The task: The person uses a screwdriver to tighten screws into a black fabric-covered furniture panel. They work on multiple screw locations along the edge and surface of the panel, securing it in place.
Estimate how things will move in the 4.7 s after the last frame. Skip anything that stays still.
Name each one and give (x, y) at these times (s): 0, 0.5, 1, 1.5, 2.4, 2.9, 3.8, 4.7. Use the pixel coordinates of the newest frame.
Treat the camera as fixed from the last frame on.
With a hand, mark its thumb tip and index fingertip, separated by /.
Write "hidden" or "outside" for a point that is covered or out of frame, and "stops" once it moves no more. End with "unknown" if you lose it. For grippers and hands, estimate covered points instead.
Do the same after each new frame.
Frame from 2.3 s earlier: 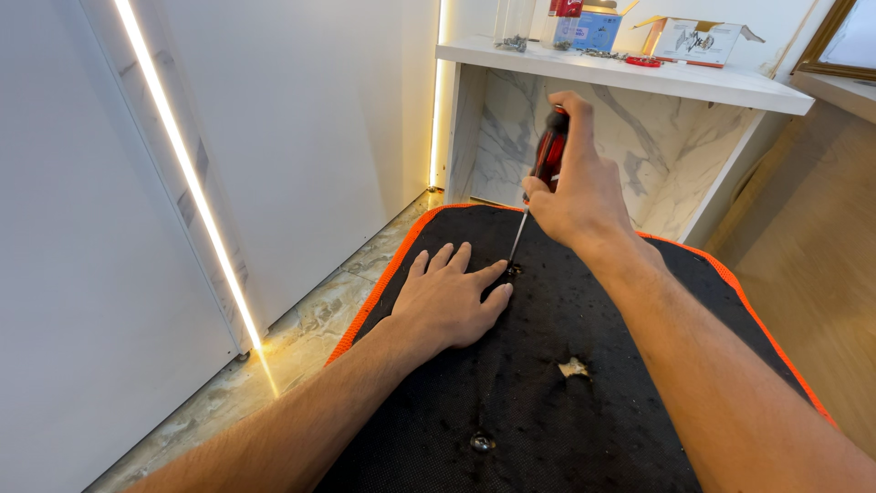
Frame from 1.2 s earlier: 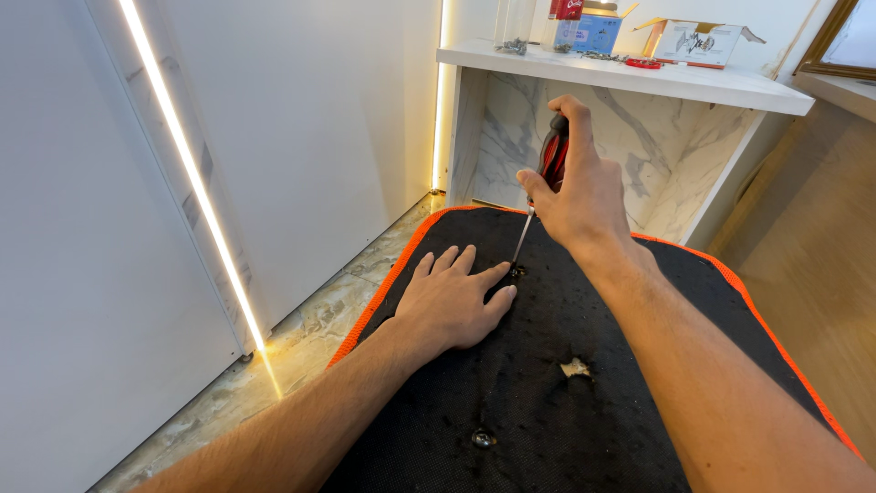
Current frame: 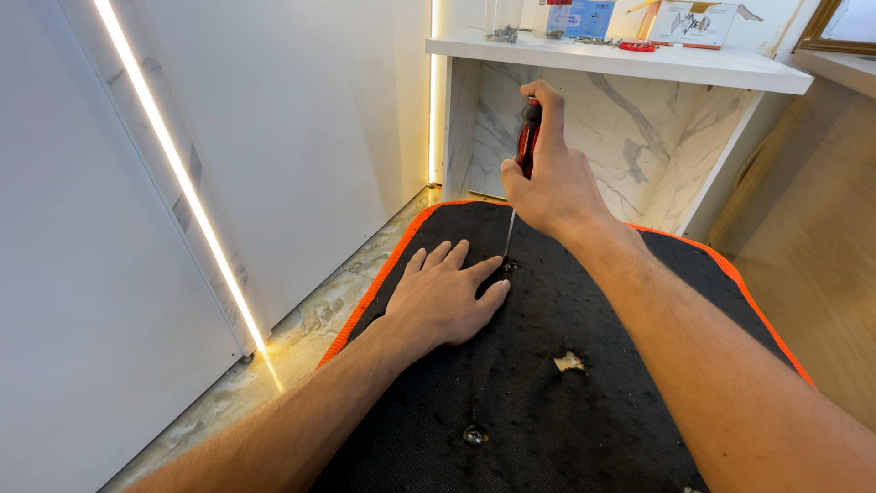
red and black screwdriver: (524, 156) (520, 161) (555, 173) (535, 171) (542, 173) (542, 176) (534, 170) (541, 174)
right hand: (506, 164)/(528, 87) (506, 174)/(522, 98) (533, 177)/(568, 108) (519, 189)/(543, 110) (524, 187)/(554, 110) (525, 187)/(555, 118) (519, 185)/(543, 112) (523, 180)/(552, 108)

